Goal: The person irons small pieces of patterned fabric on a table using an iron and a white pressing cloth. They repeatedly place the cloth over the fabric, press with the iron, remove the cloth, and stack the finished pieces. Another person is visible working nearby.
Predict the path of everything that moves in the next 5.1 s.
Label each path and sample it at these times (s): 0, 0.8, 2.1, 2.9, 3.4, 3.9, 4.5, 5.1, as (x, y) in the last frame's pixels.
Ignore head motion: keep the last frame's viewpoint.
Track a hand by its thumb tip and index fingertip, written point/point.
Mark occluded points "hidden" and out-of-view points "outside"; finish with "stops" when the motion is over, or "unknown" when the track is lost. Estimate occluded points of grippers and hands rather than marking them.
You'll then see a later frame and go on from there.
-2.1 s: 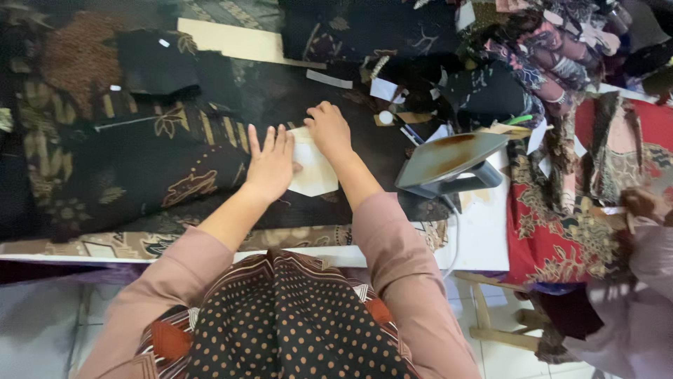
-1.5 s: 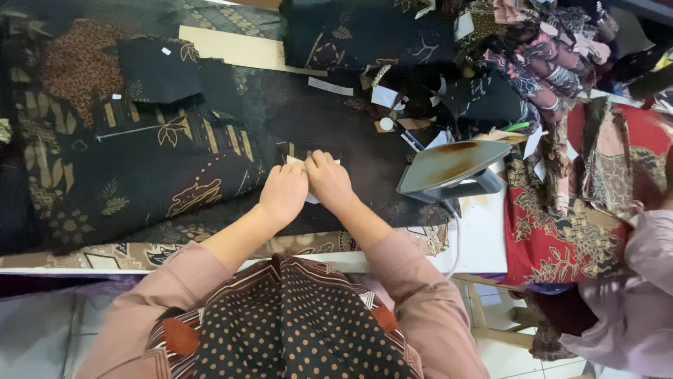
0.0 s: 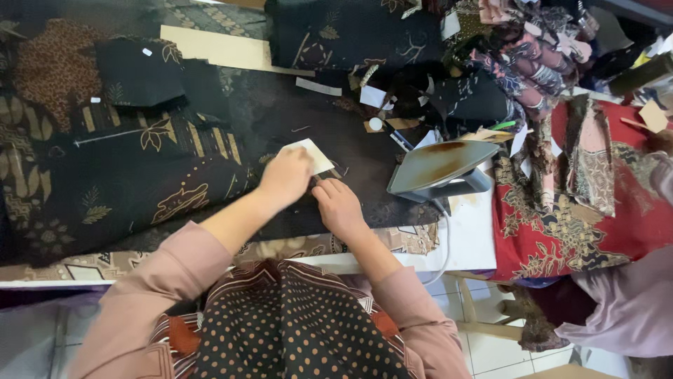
grey electric iron: (444, 172) (444, 172) (444, 172) (366, 174) (360, 180) (337, 160) (351, 176) (335, 160)
cream pentagonal pocket template: (307, 160) (293, 166) (292, 164) (297, 162) (294, 174) (294, 174) (291, 173) (297, 171)
black patterned fabric pocket piece: (316, 171) (303, 168) (304, 168) (309, 168) (305, 180) stops
left hand: (307, 171)/(307, 167) (313, 189)/(309, 160) (312, 187)/(320, 158) (312, 188)/(320, 161) (298, 139)/(303, 141) (281, 143)/(265, 129) (298, 140)/(297, 136) (299, 174)/(299, 163)
right hand: (320, 201)/(316, 194) (337, 169)/(340, 161) (346, 196)/(341, 181) (335, 140)/(356, 141) (330, 154)/(350, 153) (307, 130)/(323, 127) (319, 147)/(335, 147) (306, 131)/(323, 129)

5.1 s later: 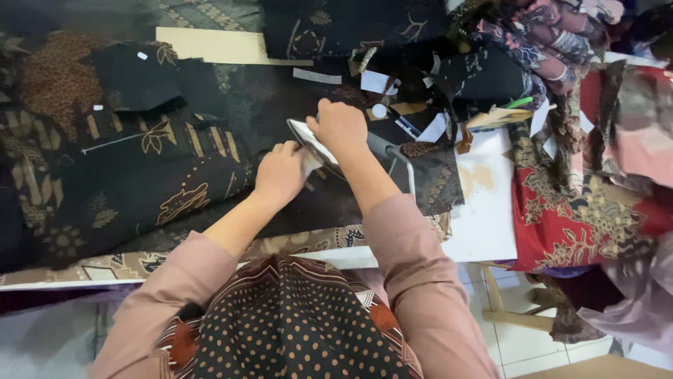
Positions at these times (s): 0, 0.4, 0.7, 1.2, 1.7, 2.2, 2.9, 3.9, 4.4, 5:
grey electric iron: (342, 147) (338, 166) (342, 171) (325, 153) (337, 186) (442, 152) (443, 151) (443, 151) (443, 151) (392, 161)
cream pentagonal pocket template: (301, 163) (288, 172) (292, 175) (296, 172) (304, 167) stops
left hand: (304, 165)/(304, 153) (278, 153)/(271, 146) (280, 160)/(281, 157) (304, 189)/(292, 165) (269, 174)/(285, 154) (281, 189)/(283, 175) (290, 207)/(282, 191) (297, 197)/(320, 186) (290, 193)/(320, 192) (287, 190)/(320, 191)
right hand: (309, 119)/(327, 116) (303, 144)/(321, 141) (308, 152)/(326, 149) (288, 133)/(306, 128) (303, 179)/(317, 167) (500, 149)/(485, 147) (327, 207)/(316, 189) (330, 189)/(339, 181) (348, 177)/(362, 161) (394, 173)/(420, 162)

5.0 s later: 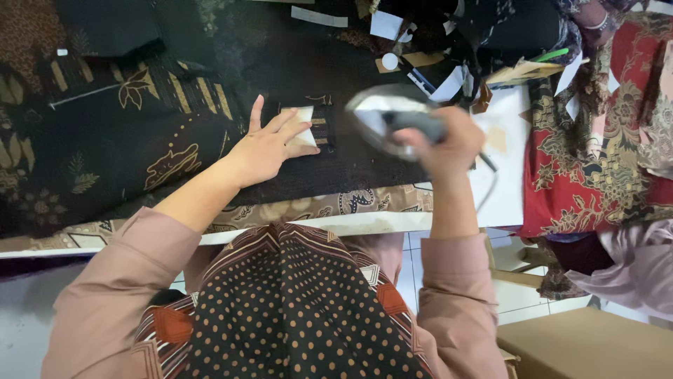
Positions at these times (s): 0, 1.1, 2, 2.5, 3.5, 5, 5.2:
grey electric iron: (400, 123) (329, 155) (542, 132) (527, 149) (534, 152) stops
cream pentagonal pocket template: (299, 126) (295, 128) (295, 128) (316, 133) (289, 173) (431, 109) (431, 109)
black patterned fabric pocket piece: (308, 126) (306, 127) (306, 127) (320, 133) (295, 130) (300, 136) (299, 138)
left hand: (278, 151)/(315, 153) (266, 142)/(256, 114) (271, 140)/(260, 116) (306, 114)/(307, 106) (300, 106)/(295, 103) (285, 161)/(270, 146) (278, 151)/(274, 139)
right hand: (399, 135)/(430, 123) (290, 157)/(308, 146) (592, 137)/(580, 138) (518, 167)/(556, 153) (318, 188)/(312, 182) (321, 160)/(331, 152) (316, 157)/(322, 153)

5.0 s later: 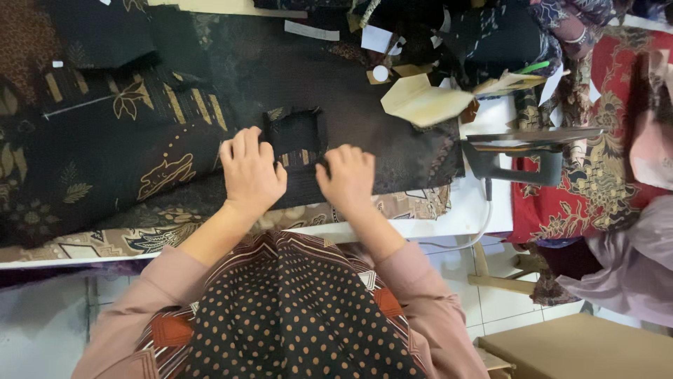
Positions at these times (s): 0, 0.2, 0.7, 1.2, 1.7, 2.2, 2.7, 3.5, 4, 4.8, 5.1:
black patterned fabric pocket piece: (297, 142) (295, 144) (302, 139) (294, 144) (302, 139) (306, 160) (298, 160) (296, 158) (296, 159) (250, 180) (116, 140)
left hand: (282, 166)/(267, 152) (275, 157)/(271, 145) (301, 145)/(294, 106) (262, 167)/(262, 162) (273, 151)/(274, 145) (276, 135)/(276, 126) (293, 169)/(282, 130) (294, 169)/(289, 132) (290, 161)/(285, 127) (214, 172)/(213, 164) (57, 114)/(56, 104)
right hand: (317, 165)/(327, 157) (312, 162)/(318, 158) (306, 153)/(308, 118) (328, 175)/(330, 160) (342, 151)/(336, 144) (329, 128)/(332, 116) (303, 165)/(309, 133) (304, 131)/(304, 124) (320, 170)/(309, 159) (291, 157)/(291, 153) (136, 87)/(138, 77)

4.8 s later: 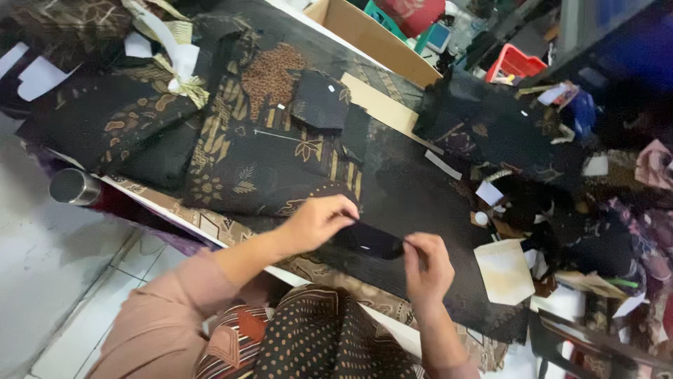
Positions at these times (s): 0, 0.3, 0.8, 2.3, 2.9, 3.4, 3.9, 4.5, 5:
black patterned fabric pocket piece: (370, 241) (291, 165) (273, 149) (274, 149) (278, 153) (267, 157) stops
left hand: (351, 222)/(354, 216) (274, 133)/(276, 128) (259, 124)/(259, 117) (260, 126)/(257, 107) (261, 126)/(257, 121) (255, 159)/(245, 137) (253, 168)/(242, 172) (251, 169)/(243, 173) (250, 170)/(249, 161)
right hand: (407, 242)/(412, 239) (328, 143)/(335, 139) (299, 166)/(303, 151) (288, 160)/(293, 129) (291, 168)/(297, 136) (274, 156)/(273, 126) (257, 160)/(256, 125) stops

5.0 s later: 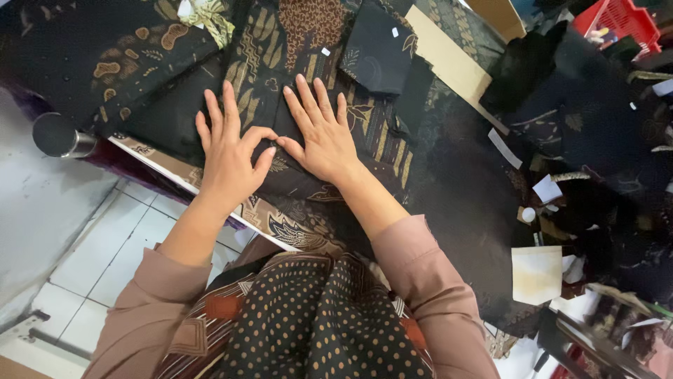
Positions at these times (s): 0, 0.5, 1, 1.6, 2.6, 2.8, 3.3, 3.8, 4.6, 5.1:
black patterned fabric pocket piece: (299, 132) (307, 129) (308, 129) (308, 129) (308, 129) (307, 128) (334, 89) (378, 22) (419, 35) (419, 35)
left hand: (272, 150)/(271, 139) (307, 148)/(312, 112) (319, 165)/(331, 124) (311, 159)/(332, 134) (267, 75)/(261, 62) (284, 94)/(271, 70) (316, 33)/(308, 22) outside (480, 65)/(495, 47) (580, 137)/(589, 133)
right hand: (279, 141)/(289, 89) (349, 150)/(348, 124) (341, 168)/(337, 141) (335, 199)/(336, 166) (324, 204)/(328, 165) (322, 204)/(326, 164) (428, 251)/(464, 234) (431, 251)/(460, 237) (464, 276)/(448, 270) (461, 293)/(449, 288)

